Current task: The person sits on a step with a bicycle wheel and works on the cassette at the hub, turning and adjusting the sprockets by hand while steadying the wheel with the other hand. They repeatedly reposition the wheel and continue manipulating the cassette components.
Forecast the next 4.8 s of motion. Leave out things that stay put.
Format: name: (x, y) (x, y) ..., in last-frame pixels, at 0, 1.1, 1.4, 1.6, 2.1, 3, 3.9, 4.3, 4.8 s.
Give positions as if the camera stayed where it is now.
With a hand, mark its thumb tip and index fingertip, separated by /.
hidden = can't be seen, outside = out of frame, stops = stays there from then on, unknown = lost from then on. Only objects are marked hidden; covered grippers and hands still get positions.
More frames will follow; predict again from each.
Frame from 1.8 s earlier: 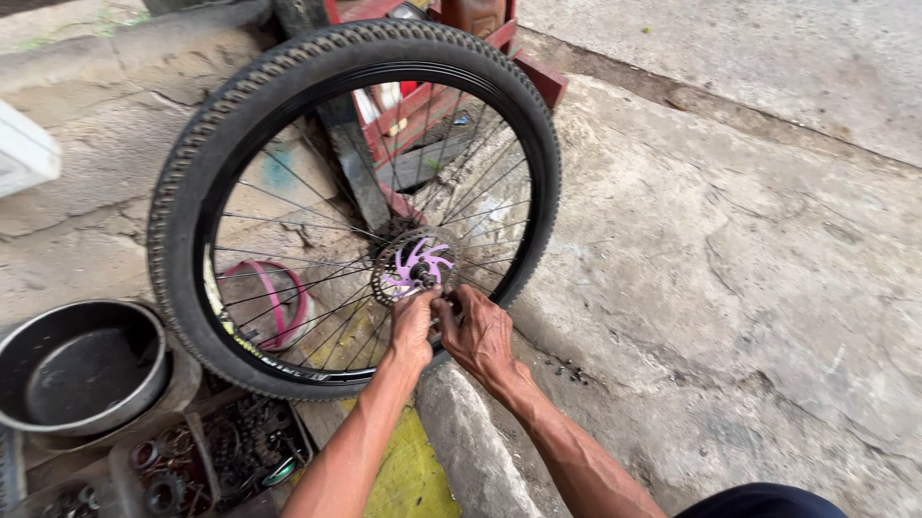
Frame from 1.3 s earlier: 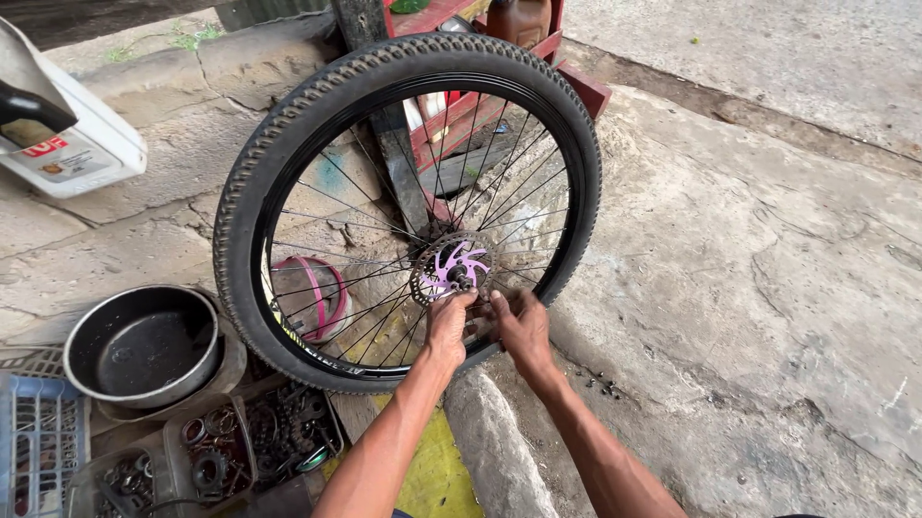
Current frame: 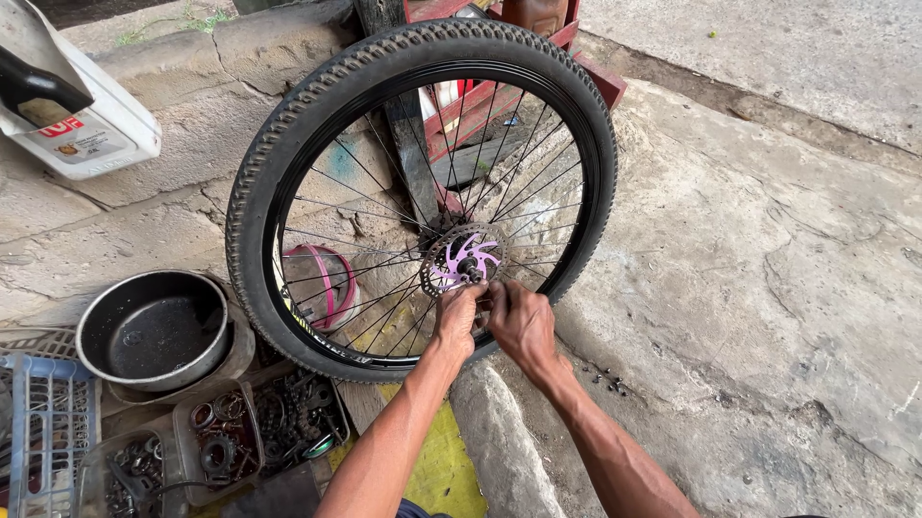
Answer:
left hand: (484, 282)/(489, 288) (485, 283)/(489, 288) (486, 285)/(490, 287) (485, 283)/(491, 287) (486, 282)/(490, 287) (447, 283)/(451, 293) (245, 197)/(236, 224) (244, 200)/(233, 226) (255, 182)/(241, 212)
right hand: (498, 286)/(496, 302) (498, 292)/(492, 302) (487, 298)/(497, 296) (499, 290)/(500, 299) (496, 295)/(503, 282) (513, 297)/(507, 289) (486, 298)/(495, 303) (493, 279)/(467, 304) (480, 279)/(476, 293)

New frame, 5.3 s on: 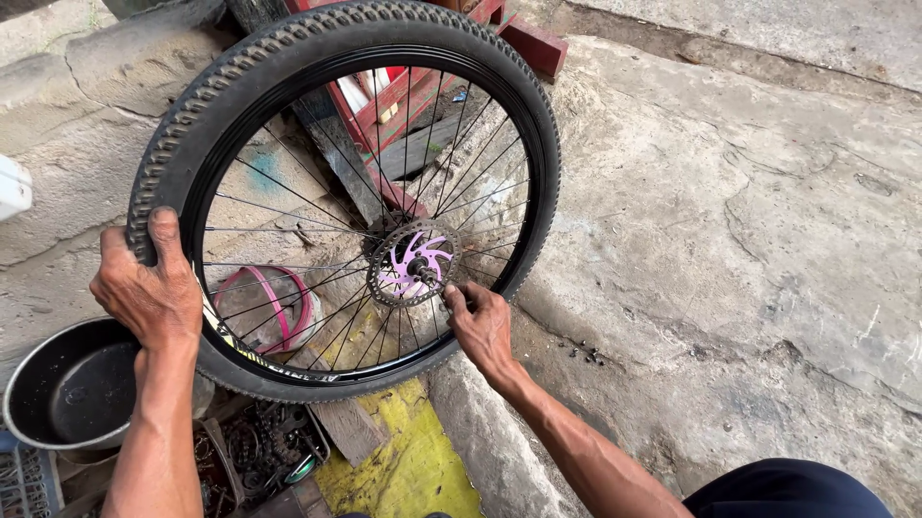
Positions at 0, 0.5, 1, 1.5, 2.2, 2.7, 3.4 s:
small dark hex key: (448, 288) (465, 297) (441, 296) (442, 281) (441, 278) (433, 277) hidden
left hand: (163, 201)/(159, 234) (451, 309)/(456, 315) (431, 299)/(437, 301) (426, 287)/(434, 288) (424, 284)/(428, 287) (425, 286)/(428, 285) (228, 221)/(165, 235)
right hand: (445, 274)/(445, 289) (464, 268)/(458, 271) (439, 285)/(441, 282) (442, 257)/(443, 270) (445, 258)/(458, 250) (441, 288)/(428, 257) (444, 280)/(431, 260)

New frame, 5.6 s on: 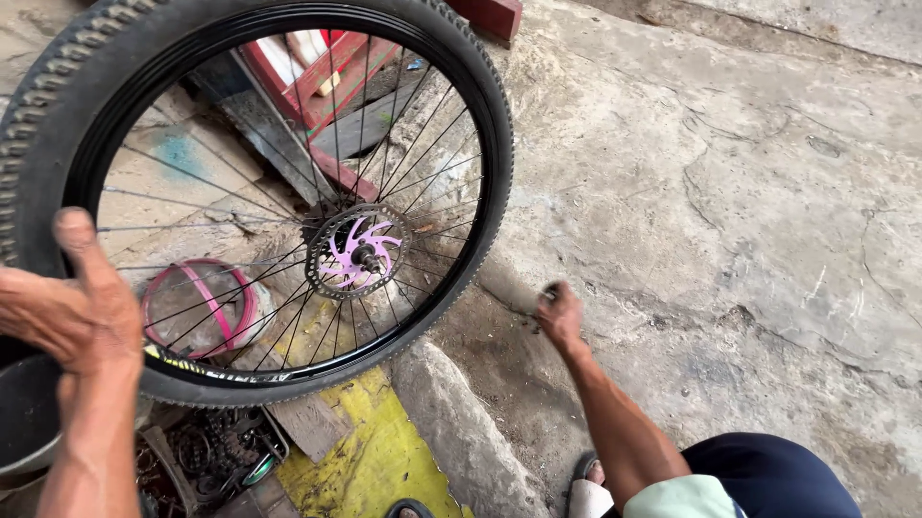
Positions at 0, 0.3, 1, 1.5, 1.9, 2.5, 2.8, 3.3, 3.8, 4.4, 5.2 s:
small dark hex key: hidden hidden hidden (423, 182) (408, 171) (400, 177) (399, 180) (392, 195) (398, 217) (402, 244) (403, 241)
right hand: (536, 288)/(542, 281) (546, 305)/(557, 306) (507, 203)/(513, 198) (423, 185)/(424, 173) (427, 168)/(420, 159) (418, 175)/(413, 162) (420, 177)/(412, 167) (408, 200)/(404, 192) (417, 224)/(412, 221) (417, 252)/(414, 248) (418, 249)/(417, 257)

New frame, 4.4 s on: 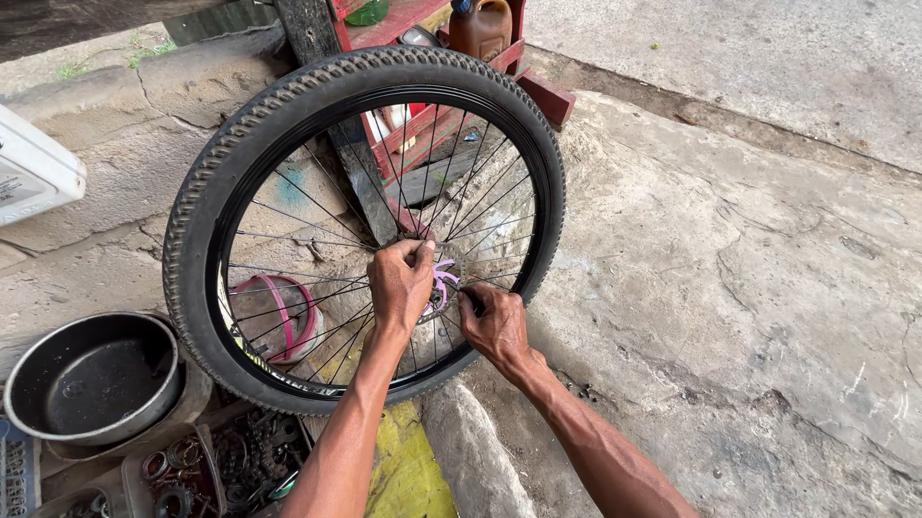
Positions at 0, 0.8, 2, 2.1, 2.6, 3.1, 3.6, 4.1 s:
small dark hex key: (451, 286) (450, 285) (465, 294) (461, 294) (470, 298) stops
left hand: (428, 244)/(430, 253) (431, 251)/(433, 258) (457, 291)/(461, 290) (459, 290)/(462, 292) stops
right hand: (464, 295)/(461, 292) (464, 293)/(461, 301) (465, 287)/(469, 283) (465, 290)/(478, 280) (473, 300)/(483, 308) (481, 298)/(474, 308) stops

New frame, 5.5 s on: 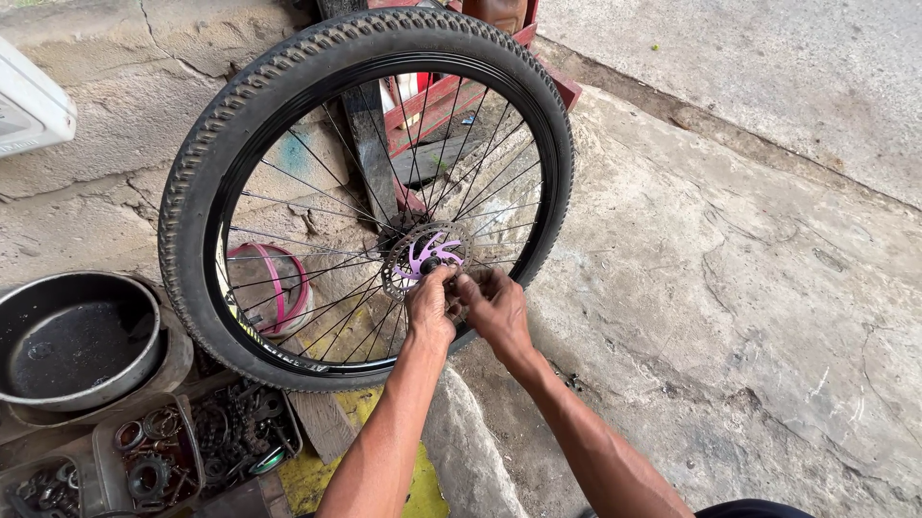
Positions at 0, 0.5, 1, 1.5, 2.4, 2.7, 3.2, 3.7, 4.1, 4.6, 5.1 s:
right hand: (462, 278)/(464, 289) (475, 275)/(464, 290) (468, 285)/(473, 290) (469, 275)/(464, 290) (465, 282)/(462, 294) (464, 279)/(464, 291) (463, 275)/(465, 292) (464, 282)/(480, 278) (465, 284)/(468, 296) (463, 279)/(471, 286) (452, 286)/(466, 289)

